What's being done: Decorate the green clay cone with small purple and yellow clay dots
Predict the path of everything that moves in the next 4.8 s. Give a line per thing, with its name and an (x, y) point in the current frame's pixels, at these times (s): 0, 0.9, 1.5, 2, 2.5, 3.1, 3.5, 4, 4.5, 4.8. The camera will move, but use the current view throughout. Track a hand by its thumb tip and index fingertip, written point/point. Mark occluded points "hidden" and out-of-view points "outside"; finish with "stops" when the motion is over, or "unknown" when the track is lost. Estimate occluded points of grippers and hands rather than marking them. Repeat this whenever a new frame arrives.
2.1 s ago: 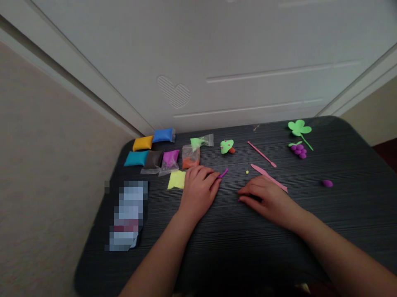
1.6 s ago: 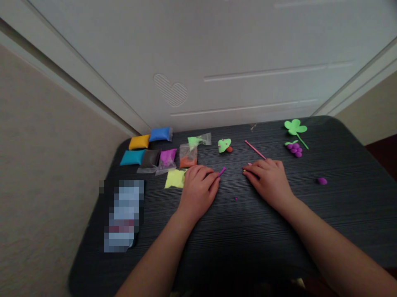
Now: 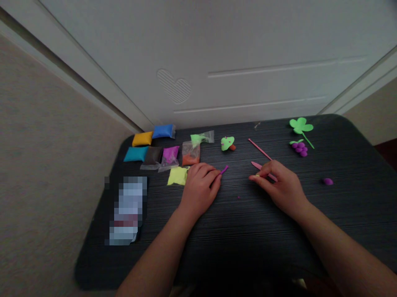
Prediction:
yellow clay piece: (257, 174) (255, 178) (252, 177) (250, 175) (247, 185) (249, 177) (245, 174) (244, 174) stops
pink plastic clay knife: (271, 176) (271, 176) (271, 176) (271, 176) (271, 176) (271, 176) (269, 168) (266, 162) (257, 166) (253, 167)
left hand: (220, 178)/(222, 174) (220, 178)/(223, 174) (220, 178)/(223, 174) (220, 178)/(223, 174) (243, 184)/(250, 179) (248, 179)/(250, 177) (242, 180)/(244, 175) (240, 180)/(242, 175) (239, 178)/(240, 174) (240, 177)/(242, 176)
right hand: (253, 178)/(260, 179) (250, 182)/(257, 182) (250, 181)/(252, 182) (253, 180)/(249, 179) (252, 189)/(245, 184) (255, 178)/(252, 174) (266, 170)/(267, 169) (266, 167)/(264, 170) (259, 171)/(252, 168) (256, 175)/(251, 170)

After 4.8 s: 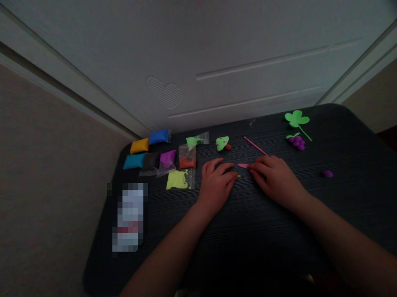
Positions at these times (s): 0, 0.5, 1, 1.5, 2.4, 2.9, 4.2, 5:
left hand: (236, 177)/(239, 175) (229, 172)/(233, 168) unknown
right hand: (253, 173)/(248, 168) (244, 187)/(238, 174) (238, 197)/(235, 178) (239, 195)/(234, 179) (239, 196)/(234, 178) (242, 190)/(235, 176) (245, 179)/(247, 178) (241, 195)/(237, 177)

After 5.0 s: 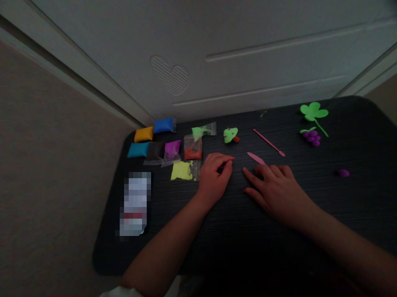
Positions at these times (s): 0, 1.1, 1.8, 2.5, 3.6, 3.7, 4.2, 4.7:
left hand: (231, 162)/(236, 160) (230, 162)/(235, 160) (231, 163)/(236, 160) (238, 165)/(242, 162) (247, 173)/(248, 169) (242, 170)/(247, 164) (244, 170)/(245, 168) (246, 169)/(246, 168)
right hand: (249, 189)/(245, 171) (248, 186)/(245, 167) (248, 187)/(245, 166) (262, 168)/(259, 153) (268, 162)/(267, 165) (267, 162)/(268, 165) (266, 162)/(266, 163) (264, 165)/(264, 161)

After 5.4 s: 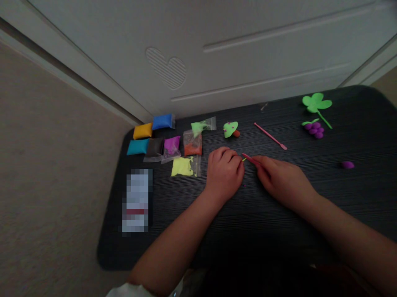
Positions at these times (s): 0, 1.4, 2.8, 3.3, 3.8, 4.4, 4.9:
pink plastic clay knife: (252, 161) (250, 161) (261, 152) stops
right hand: (257, 168)/(252, 160) (259, 171)/(252, 161) (249, 158)/(247, 155) (263, 152)/(265, 152) (267, 153)/(265, 154) (266, 156)/(262, 156) (282, 150)/(285, 160)

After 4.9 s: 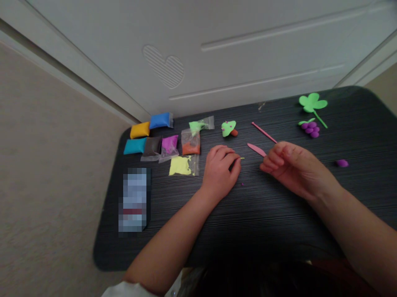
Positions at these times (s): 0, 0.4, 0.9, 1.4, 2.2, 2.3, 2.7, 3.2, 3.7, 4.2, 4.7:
right hand: (279, 148)/(282, 158) (279, 149)/(280, 159) (274, 149)/(273, 162) (249, 172)/(252, 170) (247, 166)/(261, 171) (247, 165)/(261, 170) (248, 166)/(262, 170) (248, 164)/(261, 169) (248, 165)/(261, 170) (256, 162)/(258, 160) (247, 187)/(243, 185)

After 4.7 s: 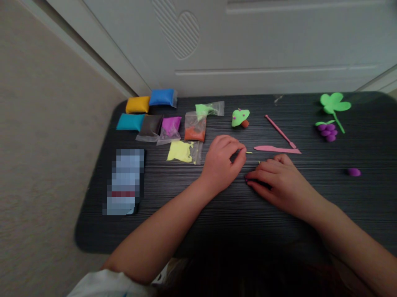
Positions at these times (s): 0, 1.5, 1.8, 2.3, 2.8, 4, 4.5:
tiny purple clay dot: (246, 178) (261, 160) (262, 159) (261, 162) (255, 154) stops
left hand: (245, 151)/(246, 151) (251, 155)/(254, 151) (257, 156)/(259, 162) (262, 165)/(264, 166) (254, 155)/(256, 154) stops
right hand: (253, 184)/(248, 181) (269, 165)/(264, 160) (270, 167)/(266, 161) (267, 169)/(263, 163) (269, 161)/(266, 158) (267, 168)/(259, 164) (267, 169)/(259, 164)

